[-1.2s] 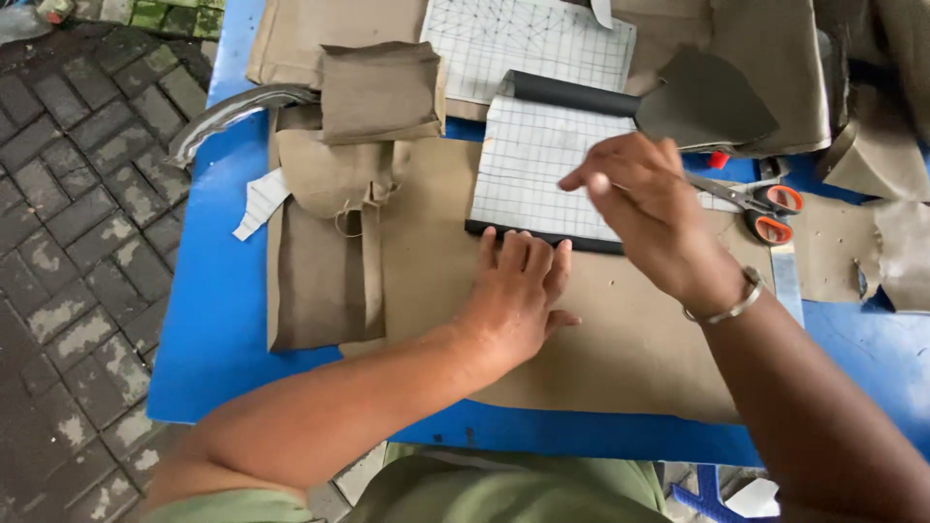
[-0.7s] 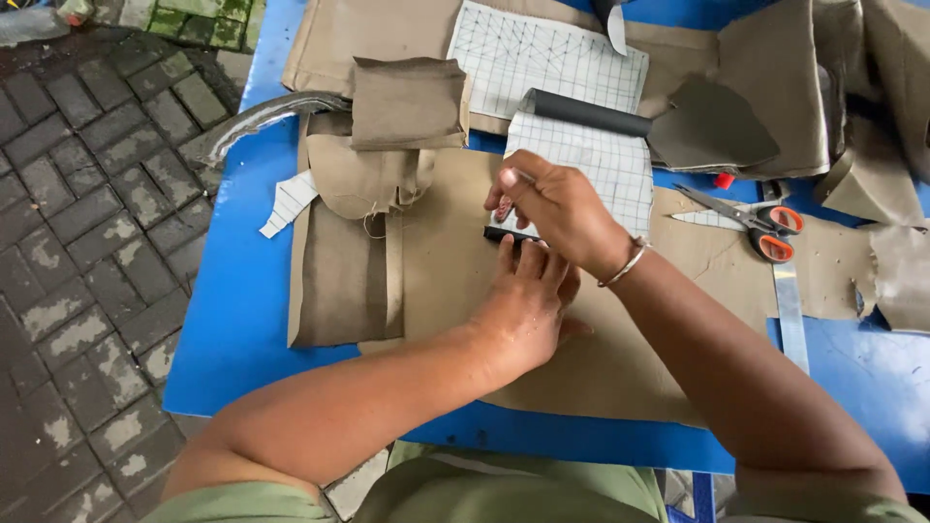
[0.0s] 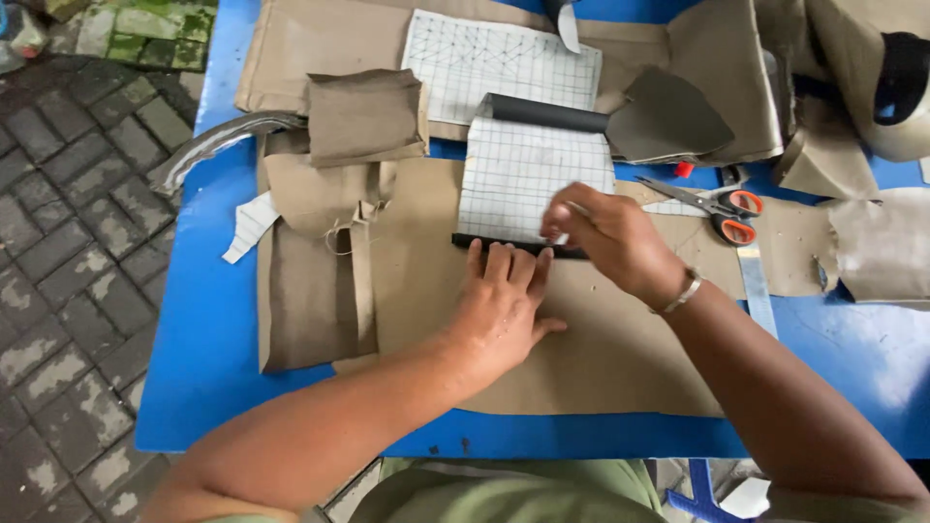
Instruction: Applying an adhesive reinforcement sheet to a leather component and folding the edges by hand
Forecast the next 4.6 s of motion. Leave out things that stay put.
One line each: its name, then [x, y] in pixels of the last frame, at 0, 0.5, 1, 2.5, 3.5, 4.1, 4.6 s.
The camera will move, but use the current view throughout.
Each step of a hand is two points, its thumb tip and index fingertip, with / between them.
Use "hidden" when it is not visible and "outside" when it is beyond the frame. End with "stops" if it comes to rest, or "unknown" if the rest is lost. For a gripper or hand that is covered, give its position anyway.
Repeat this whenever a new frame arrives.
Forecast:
left hand: [559, 328]/[544, 254] [561, 327]/[545, 255] [555, 326]/[544, 255] [515, 266]/[532, 257] [517, 270]/[517, 270] [515, 272]/[518, 274] [496, 263]/[521, 267]
right hand: [552, 209]/[542, 215] [579, 216]/[570, 221] [579, 213]/[574, 218] [574, 262]/[581, 249] [570, 277]/[577, 269] [569, 279]/[579, 279] [573, 272]/[573, 269]

